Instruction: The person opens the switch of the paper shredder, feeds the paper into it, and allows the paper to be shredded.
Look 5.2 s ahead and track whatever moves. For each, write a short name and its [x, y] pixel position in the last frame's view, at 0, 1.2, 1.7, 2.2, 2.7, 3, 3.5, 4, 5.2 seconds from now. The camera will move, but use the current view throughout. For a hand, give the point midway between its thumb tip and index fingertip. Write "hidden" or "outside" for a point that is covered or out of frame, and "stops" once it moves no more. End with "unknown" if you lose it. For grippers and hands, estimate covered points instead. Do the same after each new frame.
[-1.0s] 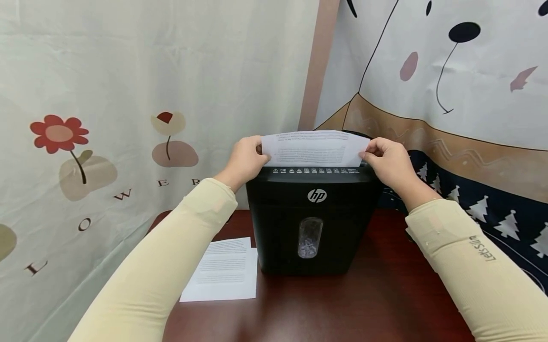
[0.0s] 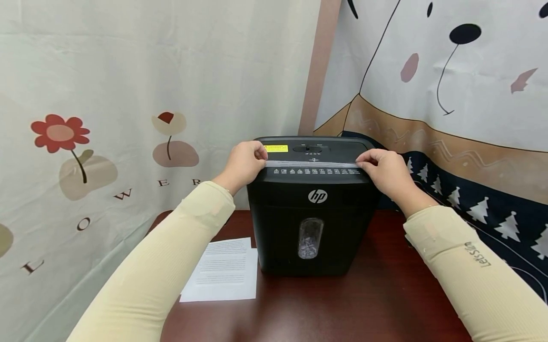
left hand: [258, 161] [225, 166] [204, 184] [192, 199] [184, 211] [178, 221] [175, 237] [179, 253] [184, 269]
right hand: [353, 164] [357, 171] [362, 180] [362, 182] [361, 187] stops

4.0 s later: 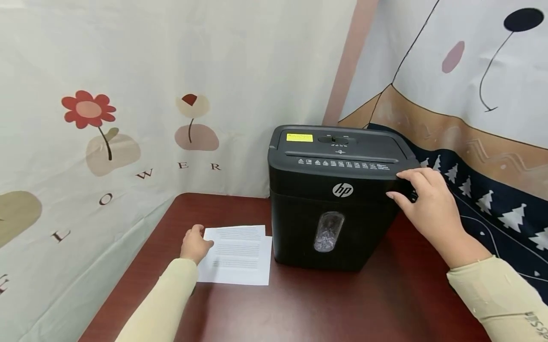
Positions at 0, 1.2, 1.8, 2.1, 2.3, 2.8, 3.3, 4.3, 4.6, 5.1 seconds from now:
left hand: [198, 235] [201, 251] [200, 255] stops

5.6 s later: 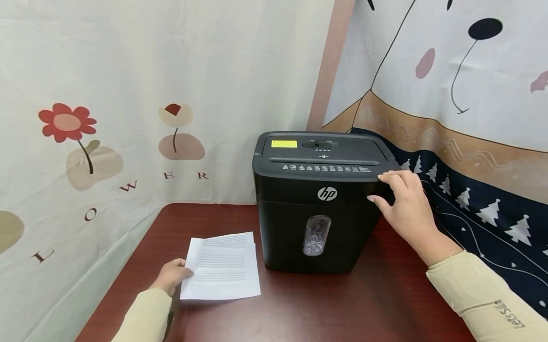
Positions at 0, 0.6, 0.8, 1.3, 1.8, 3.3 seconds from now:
printed paper sheet: [221, 269] [212, 261] [211, 256] [204, 243] [192, 222] [277, 173]
left hand: [182, 272] [170, 265] [168, 262] [159, 253] [146, 234] [220, 177]
right hand: [370, 188] [370, 189] [370, 189] [370, 188] [370, 187] [352, 170]

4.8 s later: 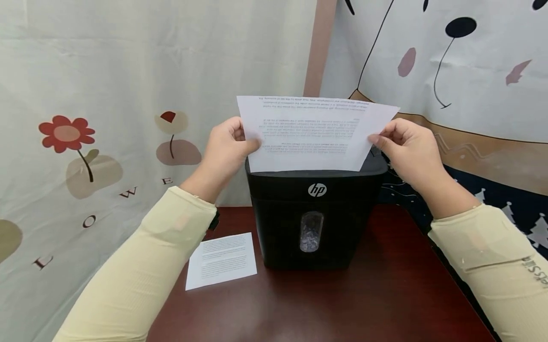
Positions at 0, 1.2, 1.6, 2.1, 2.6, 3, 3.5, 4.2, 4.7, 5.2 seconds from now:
printed paper sheet: hidden [313, 132] [317, 132] [318, 136] [315, 139] [313, 140] [313, 145] [311, 155] [310, 160] hidden

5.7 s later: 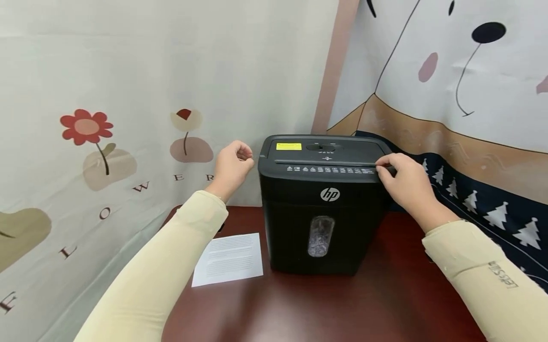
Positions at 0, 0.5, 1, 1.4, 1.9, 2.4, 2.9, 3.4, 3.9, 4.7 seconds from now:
left hand: [241, 159] [225, 169] [207, 181] [194, 194] [186, 207] [182, 223] [182, 239] [189, 249] [192, 254] [192, 261]
right hand: [370, 167] [376, 170] [379, 177] [379, 180] [379, 183] [374, 187] stops

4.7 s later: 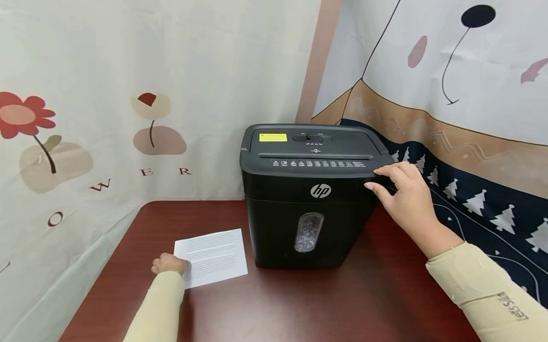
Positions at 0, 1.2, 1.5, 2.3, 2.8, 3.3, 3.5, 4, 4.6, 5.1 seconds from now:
printed paper sheet: [211, 257] [212, 257] [210, 258] hidden hidden [203, 263] [201, 262] [197, 258] [184, 253] [174, 244]

